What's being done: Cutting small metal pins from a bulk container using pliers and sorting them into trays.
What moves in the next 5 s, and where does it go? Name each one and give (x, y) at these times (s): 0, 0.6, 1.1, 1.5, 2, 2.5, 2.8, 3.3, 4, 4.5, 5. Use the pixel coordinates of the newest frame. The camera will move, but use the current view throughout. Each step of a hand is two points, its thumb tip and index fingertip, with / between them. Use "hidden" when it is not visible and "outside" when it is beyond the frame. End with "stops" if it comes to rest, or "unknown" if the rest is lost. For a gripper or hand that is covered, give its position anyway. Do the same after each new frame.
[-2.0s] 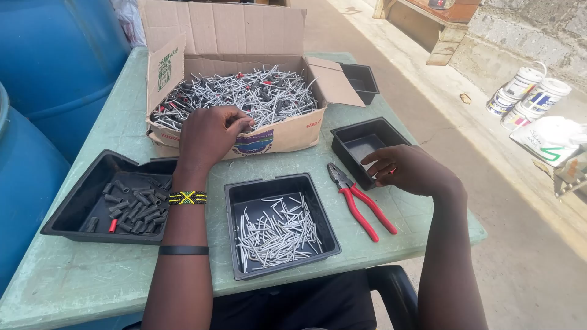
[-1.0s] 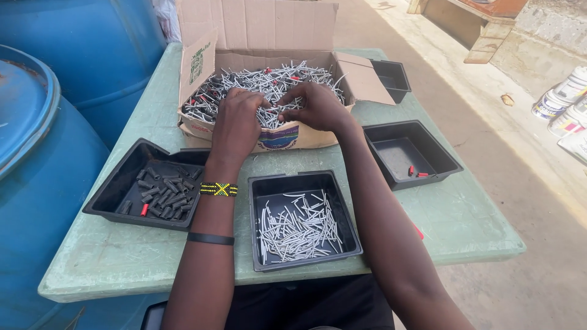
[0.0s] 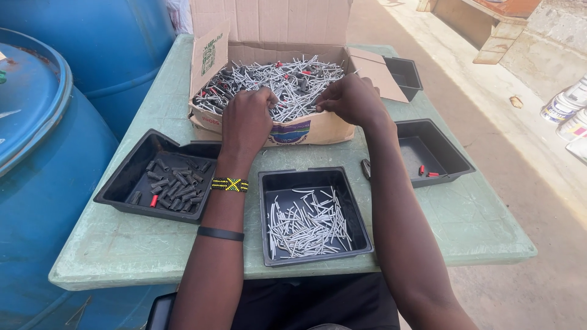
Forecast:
thin silver metal wire: hidden hidden (329, 63) (321, 52) (324, 37) (320, 34) (320, 43) (322, 51) (340, 137) (322, 153) (292, 160)
small black sleeve: hidden hidden (323, 63) (324, 52) (329, 40) (330, 40) (330, 50) (331, 57) (354, 138) (309, 156) hidden
left hand: (265, 102)/(274, 104) (264, 101)/(274, 105) (270, 99)/(273, 90) (292, 97)/(279, 81) (292, 97)/(282, 87) (277, 88)/(270, 69) (299, 95)/(285, 64) (283, 96)/(281, 74) (314, 130)/(315, 126) (297, 148)/(300, 149) (277, 152)/(282, 154)
right hand: (324, 108)/(316, 103) (327, 83)/(330, 76) (338, 59)/(343, 58) (342, 50)/(345, 52) (349, 42)/(350, 43) (347, 41)/(349, 41) (345, 50)/(346, 50) (346, 57)/(346, 55) (364, 135)/(368, 130) (350, 152)/(347, 145) (315, 156)/(311, 154)

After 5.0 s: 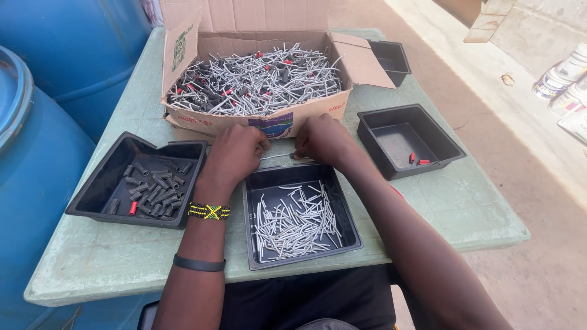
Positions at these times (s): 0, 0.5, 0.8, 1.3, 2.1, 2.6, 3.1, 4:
red-handled pliers: (355, 173) (355, 173) (355, 173) (355, 173) (363, 182) (344, 180) (316, 209) (320, 208)
thin silver metal wire: (276, 156) (273, 157) (276, 159) (280, 161) (283, 148) (295, 144) (299, 163) (293, 131)
left hand: (259, 149)/(265, 150) (263, 145)/(261, 158) (265, 145)/(256, 155) (270, 153)/(267, 155) (268, 153)/(273, 155) (253, 153)/(280, 148) (278, 178)/(285, 145) (268, 209)/(325, 169)
right hand: (300, 150)/(296, 148) (286, 139)/(290, 132) (212, 135)/(215, 124) (375, 198)/(381, 184) (390, 190)/(376, 171) (399, 193)/(361, 167) (362, 218)/(350, 176) (344, 260)/(336, 193)

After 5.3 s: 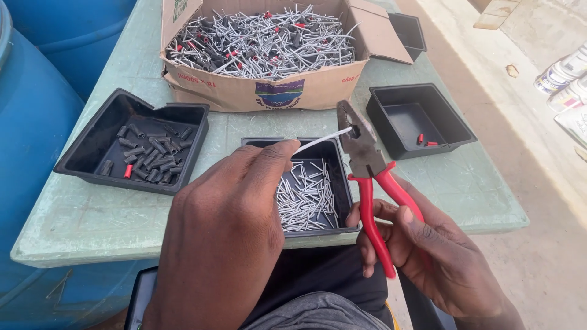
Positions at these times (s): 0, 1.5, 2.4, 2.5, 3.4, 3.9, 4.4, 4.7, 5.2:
red-handled pliers: (374, 180) (382, 196) (368, 189) (365, 182) (346, 171) (341, 175) (340, 182) (347, 176) (348, 181)
thin silver metal wire: (321, 139) (333, 168) (316, 152) (313, 143) (315, 130) (316, 138) (310, 143) (317, 133) (318, 137)
left hand: (261, 183)/(294, 142) (276, 208)/(308, 175) (269, 193)/(295, 163) (266, 182)/(294, 148) (278, 164)/(293, 160) (277, 164)/(290, 156) (275, 159)/(287, 160) (284, 153)/(302, 148) (293, 156)/(303, 151)
right hand: (402, 213)/(366, 167) (359, 214)/(340, 211) (347, 203)/(324, 177) (344, 197)/(322, 168) (356, 205)/(309, 166) (330, 198)/(304, 188) (318, 204)/(319, 224) (329, 192)/(333, 215) (349, 179)/(307, 194)

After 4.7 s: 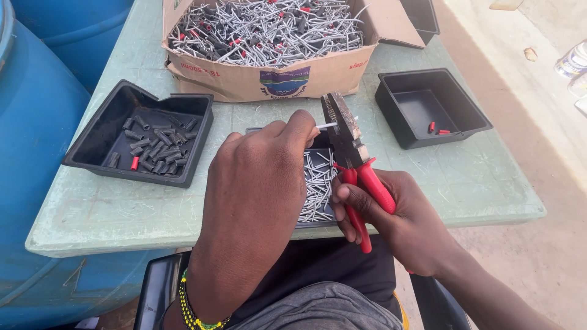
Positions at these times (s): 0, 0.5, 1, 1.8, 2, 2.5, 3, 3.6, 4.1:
red-handled pliers: (357, 170) (358, 175) (361, 177) (361, 175) (362, 180) (368, 181) (367, 185) (381, 185) (374, 177)
thin silver metal wire: (326, 126) (326, 129) (332, 134) (337, 125) (338, 132) (349, 136) (356, 144) (377, 146) (354, 133)
left hand: (291, 146)/(309, 141) (300, 149)/(311, 144) (329, 173)/(319, 152) (314, 161)/(322, 144) (308, 171)/(327, 149) (316, 168)/(336, 153) (329, 177)/(345, 159) (348, 166)/(365, 165) (317, 159)/(340, 147)
right hand: (338, 187)/(342, 210) (360, 174)/(315, 189) (350, 182)/(327, 219) (357, 185)/(314, 198) (363, 188)/(331, 228) (351, 195)/(347, 230) (341, 198)/(346, 238) (341, 200)/(368, 232) (351, 214)/(335, 214)

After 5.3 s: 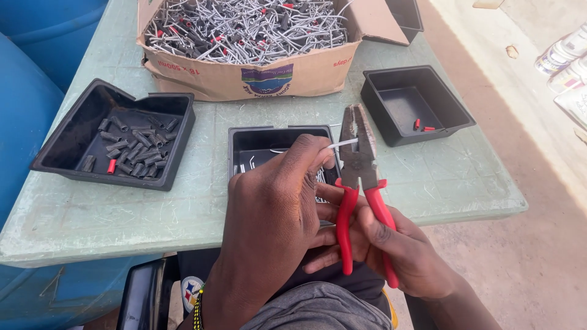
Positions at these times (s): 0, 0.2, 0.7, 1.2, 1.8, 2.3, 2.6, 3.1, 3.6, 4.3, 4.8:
red-handled pliers: (361, 188) (360, 195) (345, 173) (363, 178) (350, 187) (350, 186) (359, 173) (334, 168) (330, 146) (326, 155) (325, 160)
thin silver metal wire: (340, 144) (333, 142) (293, 121) (326, 140) (326, 142) (325, 153) (318, 143) (287, 140) (279, 111) (286, 123) (292, 114)
left hand: (314, 163)/(330, 153) (302, 160)/(321, 160) (266, 151)/(295, 115) (283, 163)/(313, 141) (275, 176)/(311, 141) (315, 157)/(307, 168) (355, 204)/(302, 146) (313, 168)/(354, 165) (315, 145)/(347, 153) (278, 116)/(273, 111) (277, 119)/(279, 135)
right hand: (367, 217)/(310, 184) (376, 229)/(311, 197) (354, 189)/(300, 176) (371, 205)/(323, 168) (348, 211)/(311, 192) (344, 204)/(319, 235) (348, 197)/(336, 221) (318, 187)/(323, 222) (316, 167)/(331, 202) (314, 170)/(291, 166) (322, 169)/(284, 161)

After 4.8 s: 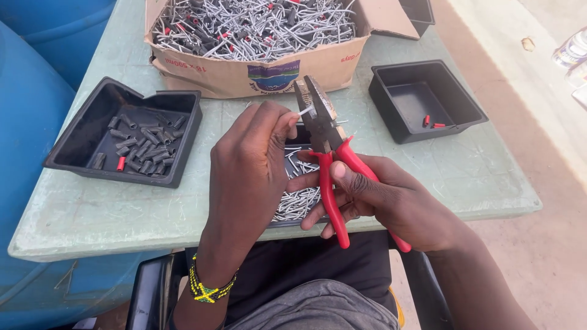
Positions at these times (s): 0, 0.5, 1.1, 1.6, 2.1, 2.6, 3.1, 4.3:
red-handled pliers: (336, 159) (344, 170) (349, 177) (354, 190) (348, 181) (366, 170) (363, 178) (358, 176)
thin silver metal wire: (302, 113) (294, 106) (295, 113) (300, 116) (296, 138) (302, 125) (298, 128) (311, 131)
left hand: (287, 117)/(289, 133) (274, 115)/(281, 142) (278, 118)/(280, 145) (284, 117)/(278, 156) (287, 133)/(257, 173) (287, 126)/(257, 162) (290, 124)/(264, 164) (299, 144)/(288, 148)
right hand: (332, 169)/(294, 160) (354, 165)/(297, 179) (352, 180)/(305, 189) (353, 200)/(326, 213) (346, 189)/(316, 194) (364, 178)/(329, 174) (360, 186)/(331, 189) (365, 186)/(323, 172)

